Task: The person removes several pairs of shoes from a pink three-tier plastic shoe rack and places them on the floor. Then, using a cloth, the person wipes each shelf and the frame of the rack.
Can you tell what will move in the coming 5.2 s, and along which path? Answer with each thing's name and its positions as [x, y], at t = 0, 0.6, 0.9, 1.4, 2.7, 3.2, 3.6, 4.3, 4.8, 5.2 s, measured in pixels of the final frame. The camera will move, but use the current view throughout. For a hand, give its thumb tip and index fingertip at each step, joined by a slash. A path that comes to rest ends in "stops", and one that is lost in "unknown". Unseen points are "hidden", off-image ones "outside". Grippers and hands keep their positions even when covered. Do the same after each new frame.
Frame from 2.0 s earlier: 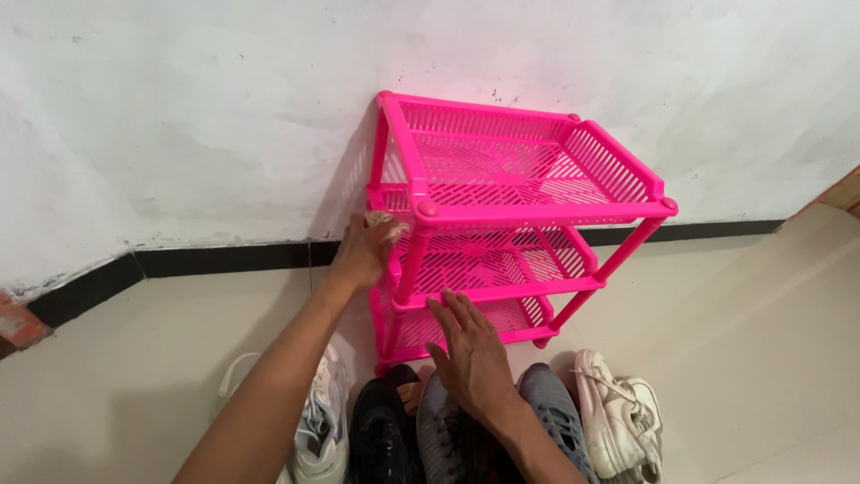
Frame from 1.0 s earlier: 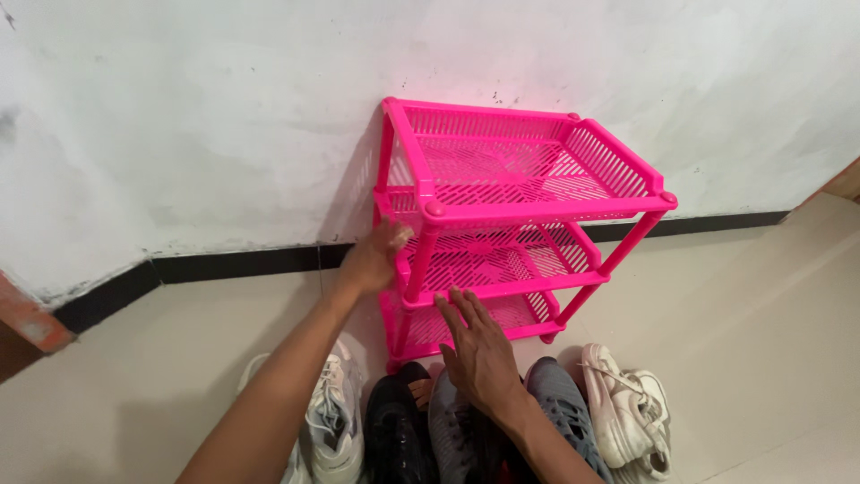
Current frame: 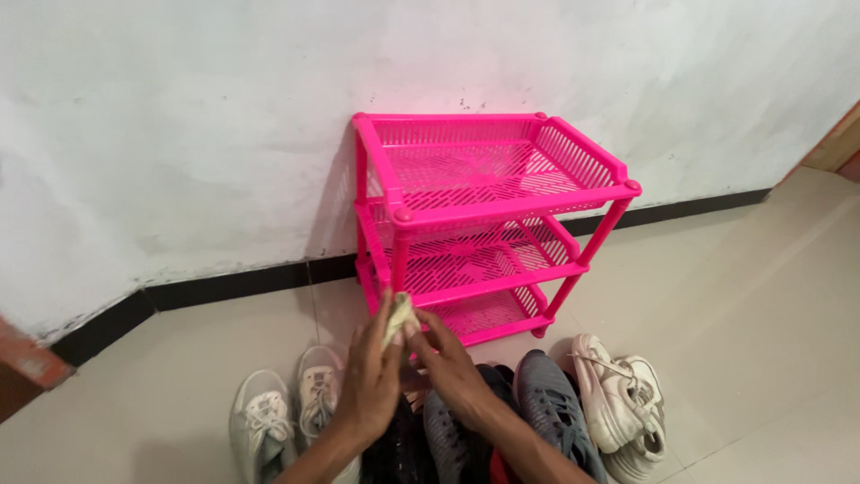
small beige cloth: [399, 319] [492, 286] [500, 284] [514, 281] [487, 287] [526, 278] [516, 280] [546, 268] [457, 287] [536, 272]
pink three-tier plastic shoe rack: [470, 229] [469, 232] [464, 233] [463, 236] [477, 237] [487, 236] stops
left hand: [398, 330]/[389, 289] [436, 308]/[433, 309] [432, 300]/[431, 305] [428, 302]/[430, 307] [466, 311]/[466, 308] [476, 189]/[443, 180] [470, 187]/[438, 203] [467, 197]/[433, 211] [488, 203]/[440, 217] [491, 205]/[440, 221]
right hand: [412, 332]/[408, 313] [499, 283]/[496, 266] [448, 306]/[448, 273] [518, 281]/[526, 267] [491, 302]/[493, 280] [528, 292]/[531, 271] [517, 292]/[520, 272] [545, 277]/[548, 266] [463, 298]/[463, 282] [533, 283]/[539, 265]

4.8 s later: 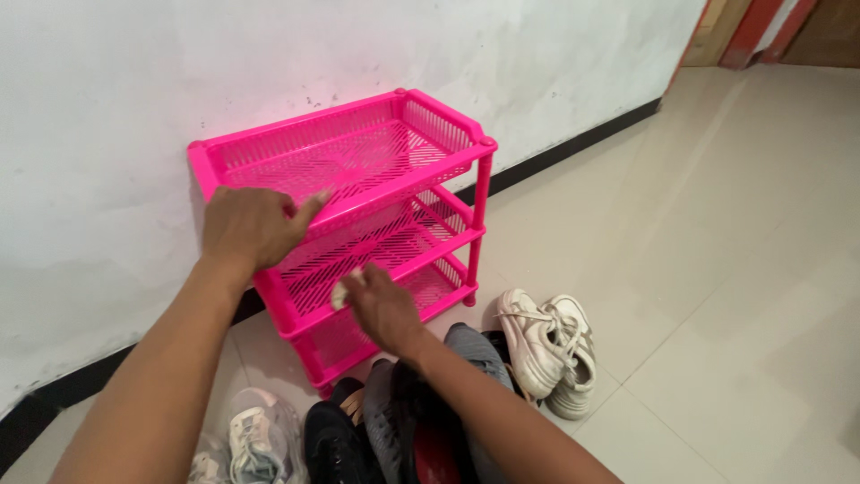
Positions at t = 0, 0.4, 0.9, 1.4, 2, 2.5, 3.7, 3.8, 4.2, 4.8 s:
small beige cloth: [343, 290] [423, 251] [343, 292] [435, 245] [437, 246] [417, 257] [475, 238] [476, 233] [483, 180] [474, 211]
right hand: [352, 300]/[348, 283] [423, 263]/[424, 244] [354, 302]/[345, 282] [437, 250]/[440, 238] [442, 255]/[440, 236] [424, 266]/[420, 251] [473, 223]/[484, 229] [475, 217]/[484, 222] [472, 178]/[486, 175] [468, 211]/[473, 203]

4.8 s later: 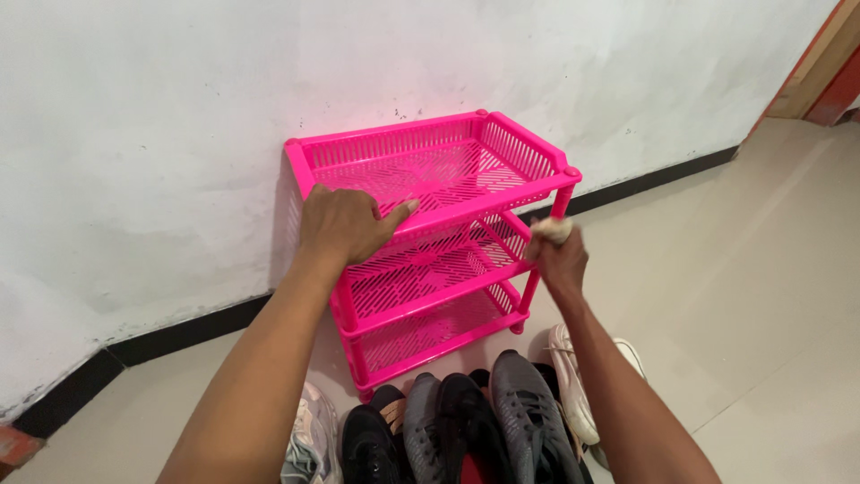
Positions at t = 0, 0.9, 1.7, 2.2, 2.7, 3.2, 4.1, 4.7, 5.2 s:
small beige cloth: [548, 233] [574, 222] [604, 185] [456, 217] [529, 180] [453, 210] [401, 227] [486, 195] [412, 218]
left hand: [416, 206]/[369, 237] [417, 205]/[370, 234] [416, 207]/[371, 232] [416, 207]/[371, 234] [411, 206]/[366, 234] [412, 204]/[364, 236] [388, 185]/[368, 223] stops
right hand: [543, 233]/[549, 225] [576, 217]/[565, 212] [599, 184]/[599, 178] [458, 222]/[452, 202] [525, 184]/[529, 170] [449, 211]/[456, 195] [396, 235]/[401, 214] [479, 200]/[487, 186] [420, 228]/[416, 215]

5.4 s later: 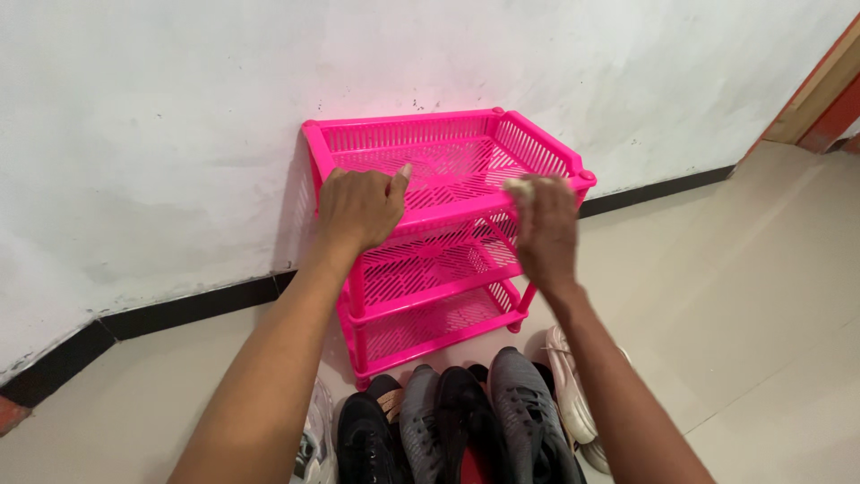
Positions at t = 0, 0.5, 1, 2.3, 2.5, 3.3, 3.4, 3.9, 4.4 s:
small beige cloth: [517, 187] [438, 207] [465, 203] [516, 191] [471, 202] [518, 190] [506, 195] [403, 221] [489, 194]
pink three-tier plastic shoe rack: [439, 231] [433, 235] [435, 234] [433, 235] [432, 234] [434, 236] [433, 237] [428, 240] [416, 242]
left hand: [407, 168]/[385, 211] [404, 168]/[386, 213] [406, 166]/[390, 209] [411, 166]/[390, 213] [410, 165]/[387, 215] [406, 187]/[395, 205] [406, 184]/[393, 206] [383, 171]/[379, 177] [383, 187]/[369, 187]
right hand: [519, 194]/[509, 185] [436, 213]/[437, 206] [466, 214]/[460, 198] [510, 195]/[513, 182] [465, 207]/[468, 196] [510, 193]/[518, 183] [498, 196]/[508, 186] [403, 230]/[402, 212] [485, 203]/[484, 190]

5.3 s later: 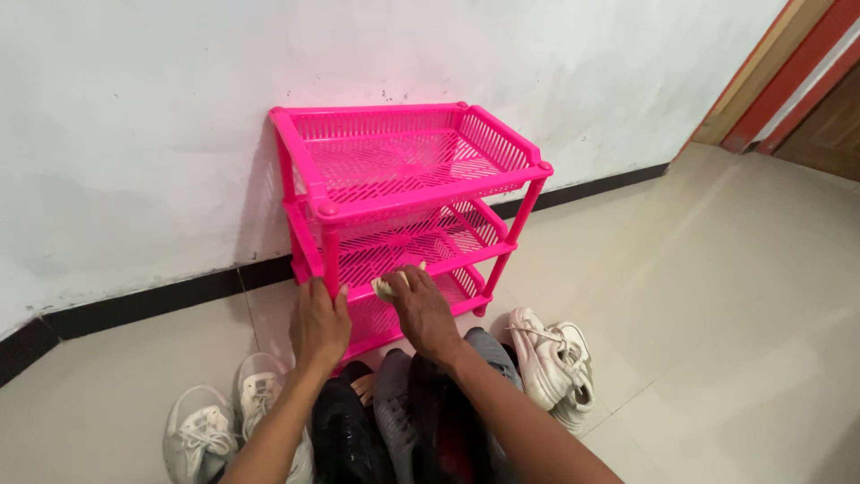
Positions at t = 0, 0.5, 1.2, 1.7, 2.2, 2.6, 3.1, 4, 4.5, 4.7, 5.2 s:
small beige cloth: [386, 286] [466, 264] [359, 292] [423, 276] [422, 277] [369, 291] [463, 257] [475, 261] [436, 282] [494, 251] [519, 215]
left hand: [346, 290]/[326, 278] [331, 287]/[314, 286] [327, 292]/[322, 288] [332, 294]/[326, 293] [331, 293]/[326, 291] [331, 293]/[317, 265] [331, 295]/[278, 283] [400, 351]/[386, 266] [419, 324]/[407, 253] [439, 305]/[422, 237] [462, 288]/[440, 241]
right hand: [395, 295]/[389, 276] [468, 268]/[468, 255] [362, 294]/[360, 288] [429, 281]/[423, 268] [420, 280]/[420, 268] [369, 292]/[371, 288] [464, 254]/[471, 251] [475, 262]/[479, 248] [451, 270]/[445, 258] [517, 244]/[518, 237] [532, 212]/[526, 202]

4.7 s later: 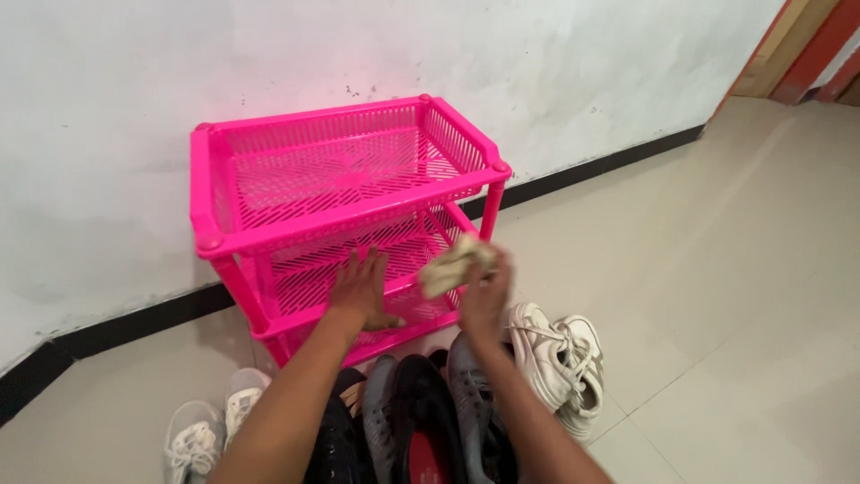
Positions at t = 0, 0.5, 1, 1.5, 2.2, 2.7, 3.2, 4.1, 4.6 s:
small beige cloth: [454, 265] [480, 222] [499, 206] [491, 230] [502, 265] [475, 291] [473, 301] [420, 320] [449, 310]
left hand: [400, 326]/[383, 252] [421, 307]/[403, 254] [423, 304]/[396, 250] [425, 306]/[394, 253] [425, 304]/[394, 253] [425, 303]/[391, 257] [424, 305]/[391, 260] stops
right hand: [479, 256]/[482, 247] [495, 219]/[489, 207] [493, 205]/[513, 182] [496, 227]/[494, 221] [499, 260]/[502, 257] [476, 278]/[474, 278] [465, 298]/[470, 299] [427, 330]/[428, 323] [452, 314]/[448, 314]

